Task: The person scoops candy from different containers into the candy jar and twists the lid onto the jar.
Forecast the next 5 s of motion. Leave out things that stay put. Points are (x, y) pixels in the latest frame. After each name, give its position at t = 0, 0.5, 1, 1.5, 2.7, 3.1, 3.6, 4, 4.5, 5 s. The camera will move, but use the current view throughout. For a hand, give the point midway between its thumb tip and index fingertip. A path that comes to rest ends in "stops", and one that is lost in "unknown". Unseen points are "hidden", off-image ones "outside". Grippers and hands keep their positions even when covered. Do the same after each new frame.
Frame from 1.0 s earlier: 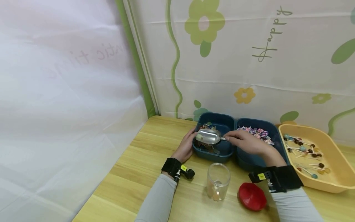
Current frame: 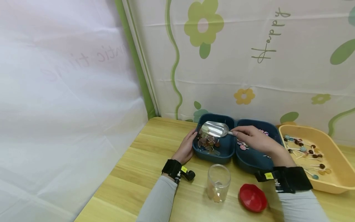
metal scoop: (217, 129) (234, 119) (248, 136) (252, 162) (241, 144) (233, 143) (222, 148) (211, 147) (209, 146) (210, 143)
green lollipop: (205, 129) (240, 125) (250, 143) (252, 166) hidden hidden hidden hidden hidden hidden
right hand: (233, 135) (258, 126) (277, 139) (280, 156) (263, 143) (251, 143) (233, 148) (219, 151) (225, 150) (225, 145)

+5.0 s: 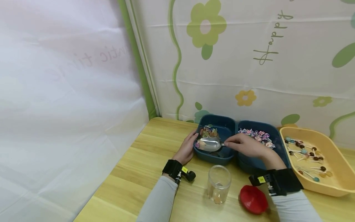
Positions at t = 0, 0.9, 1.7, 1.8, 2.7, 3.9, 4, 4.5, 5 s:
metal scoop: (211, 144) (219, 133) (254, 145) (256, 149) (256, 165) (211, 147) (211, 147) (210, 146) (211, 142)
orange lollipop: (201, 144) (206, 133) (247, 149) (251, 154) hidden hidden hidden hidden hidden
right hand: (226, 146) (236, 139) (281, 145) (284, 148) (281, 159) (220, 150) (220, 150) (223, 148) (225, 145)

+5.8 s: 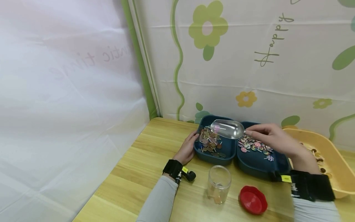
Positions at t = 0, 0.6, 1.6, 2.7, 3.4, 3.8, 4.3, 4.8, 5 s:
metal scoop: (230, 129) (255, 137) (257, 164) (211, 147) (211, 141) (215, 138) (235, 126) (252, 129) (256, 134)
purple lollipop: (216, 128) (256, 143) hidden hidden hidden hidden hidden hidden hidden
blue and orange lollipop pair: hidden hidden hidden (201, 148) (202, 141) (204, 138) (227, 126) (258, 134) (263, 141)
right hand: (248, 135) (280, 140) (281, 160) (222, 150) (224, 145) (229, 142) (253, 133) (278, 135) (283, 139)

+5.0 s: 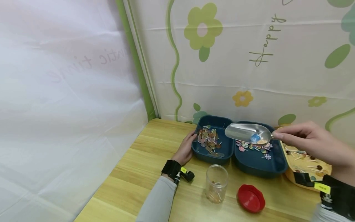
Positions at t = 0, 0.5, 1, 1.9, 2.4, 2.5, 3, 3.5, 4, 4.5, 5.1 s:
metal scoop: (252, 133) (252, 162) (251, 168) (226, 145) (209, 143) (209, 143) (212, 147) (207, 146) (209, 137) (215, 129) (239, 120)
blue and orange lollipop pair: (258, 139) (256, 166) hidden hidden hidden hidden hidden hidden hidden hidden hidden
orange lollipop: hidden hidden hidden hidden hidden hidden (202, 150) (196, 147) (197, 138) (206, 130) (244, 125)
right hand: (278, 137) (277, 156) (273, 162) (237, 148) (219, 148) (219, 148) (223, 149) (221, 147) (223, 141) (231, 134) (263, 127)

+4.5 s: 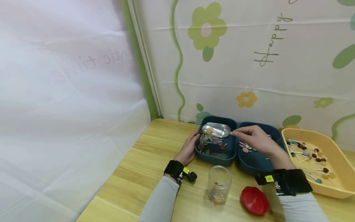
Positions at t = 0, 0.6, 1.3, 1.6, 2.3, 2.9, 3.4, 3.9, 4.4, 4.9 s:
metal scoop: (218, 130) (243, 121) (263, 143) (258, 157) (250, 169) (240, 146) (212, 145) (212, 147) (211, 145) (215, 145)
orange lollipop: (209, 131) (248, 126) (269, 148) (264, 161) hidden hidden hidden hidden hidden hidden
right hand: (235, 135) (268, 128) (293, 145) (286, 154) (271, 164) (256, 147) (224, 148) stops

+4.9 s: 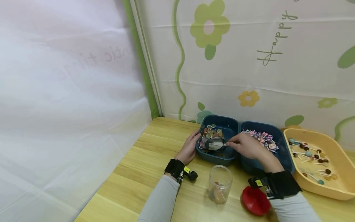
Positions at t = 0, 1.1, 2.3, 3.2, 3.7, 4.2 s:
metal scoop: (216, 144) (214, 137) (248, 131) (255, 169) (251, 159) (233, 142)
pink lollipop: hidden (206, 140) (253, 136) (240, 173) hidden hidden
right hand: (227, 146) (228, 141) (275, 136) (279, 163) (274, 156) (248, 143)

